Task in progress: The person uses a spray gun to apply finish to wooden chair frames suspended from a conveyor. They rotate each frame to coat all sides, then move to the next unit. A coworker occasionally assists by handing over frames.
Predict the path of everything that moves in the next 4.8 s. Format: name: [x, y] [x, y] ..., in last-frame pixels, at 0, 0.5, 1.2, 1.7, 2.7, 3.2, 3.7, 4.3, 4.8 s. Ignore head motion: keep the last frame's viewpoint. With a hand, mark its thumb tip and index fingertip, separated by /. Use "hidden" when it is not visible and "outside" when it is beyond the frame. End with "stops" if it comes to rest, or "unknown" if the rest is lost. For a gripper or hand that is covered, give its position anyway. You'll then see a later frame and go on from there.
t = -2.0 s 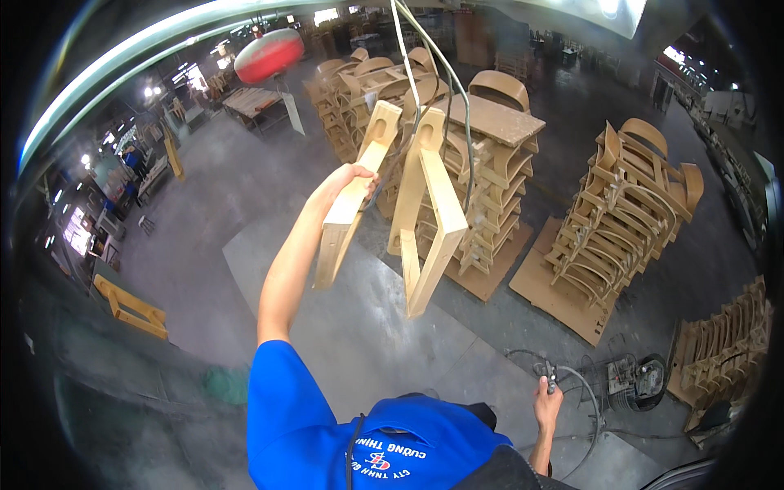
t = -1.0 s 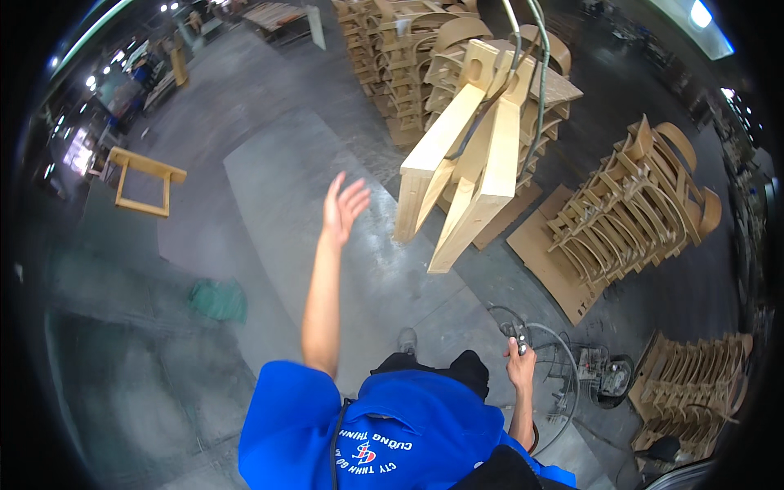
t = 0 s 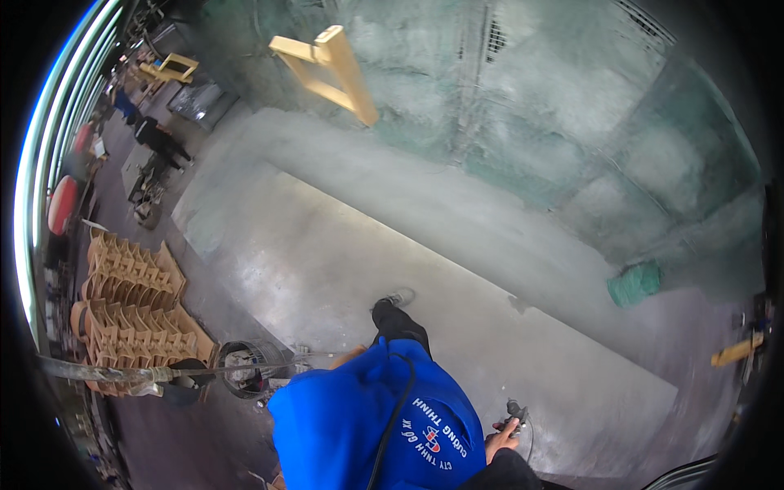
metal spray gun: [514, 415] [453, 333] [359, 298] [283, 286] [264, 304] [247, 339] [269, 311] [370, 249] [447, 261]
wooden chair side frame: [326, 73] [326, 73] [348, 75] [316, 130] [296, 143] [303, 150] [358, 116] [372, 104] [353, 59]
two-pronged wire hanger: hidden [292, 32] [292, 32] [292, 32] [292, 32] [292, 32] [292, 32] [292, 32] outside
left hand: [365, 343]/[361, 340] [339, 145]/[335, 143] [346, 76]/[347, 76] [326, 100]/[331, 105] [322, 108]/[326, 107] [327, 104]/[338, 103] [365, 91]/[374, 81] [342, 46]/[363, 30] outside
right hand: [518, 420]/[498, 429] [448, 332]/[444, 340] [351, 297]/[370, 302] [273, 283]/[285, 291] [249, 305]/[281, 303] [241, 339]/[261, 347] [261, 326]/[283, 316] [376, 248]/[371, 248] [449, 256]/[449, 255]

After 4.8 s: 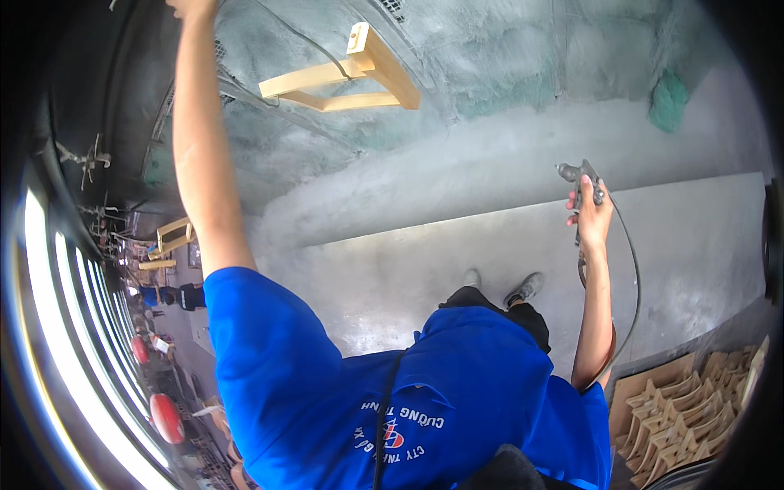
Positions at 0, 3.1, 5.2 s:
metal spray gun: [583, 183] [514, 176] [534, 234]
wooden chair side frame: [349, 78] [449, 96] [469, 68]
two-pronged wire hanger: [263, 43] [331, 4] outside
right hand: [584, 176]/[577, 176] [503, 197]/[525, 174] [559, 235]/[539, 231]

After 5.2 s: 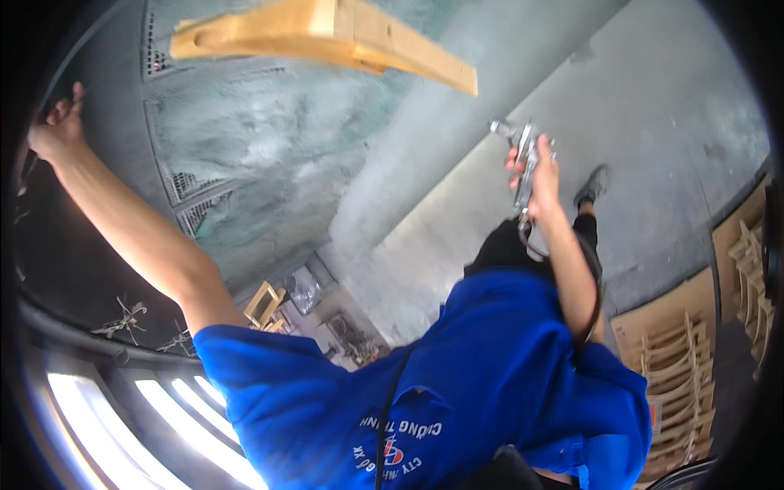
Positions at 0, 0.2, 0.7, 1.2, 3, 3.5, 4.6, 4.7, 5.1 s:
metal spray gun: [524, 149] [562, 144] [525, 150] [615, 190] hidden hidden hidden hidden hidden
wooden chair side frame: [337, 43] [330, 36] [313, 87] [321, 67] hidden outside outside outside outside
two-pronged wire hanger: hidden [89, 59] [115, 54] [112, 38] hidden hidden outside outside hidden
right hand: [547, 140]/[523, 146] [580, 130]/[559, 134] [546, 135]/[522, 142] [636, 181]/[615, 174] unknown

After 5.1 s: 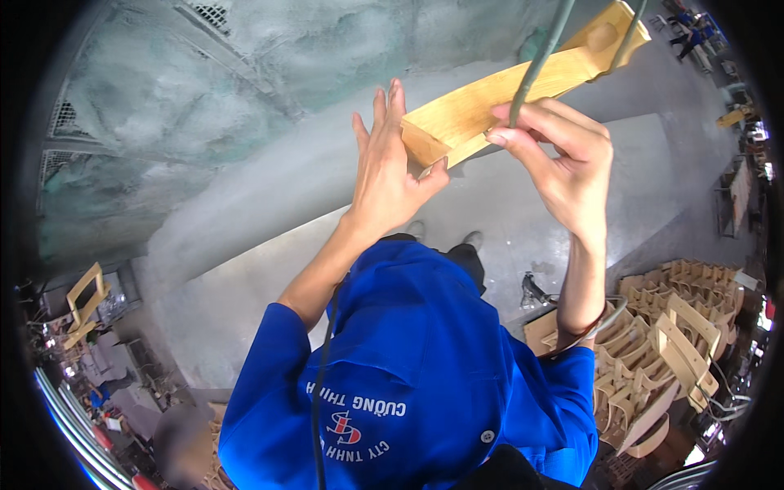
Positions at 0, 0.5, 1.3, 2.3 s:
wooden chair side frame: [508, 98] [468, 48] [487, 49] [487, 49]
left hand: [438, 164]/[397, 90] [490, 168]/[441, 81] [346, 293]/[341, 297] [323, 367]/[328, 364]
right hand: [492, 136]/[496, 108] [526, 91]/[539, 61] [468, 276]/[480, 277] [385, 296]/[390, 298]

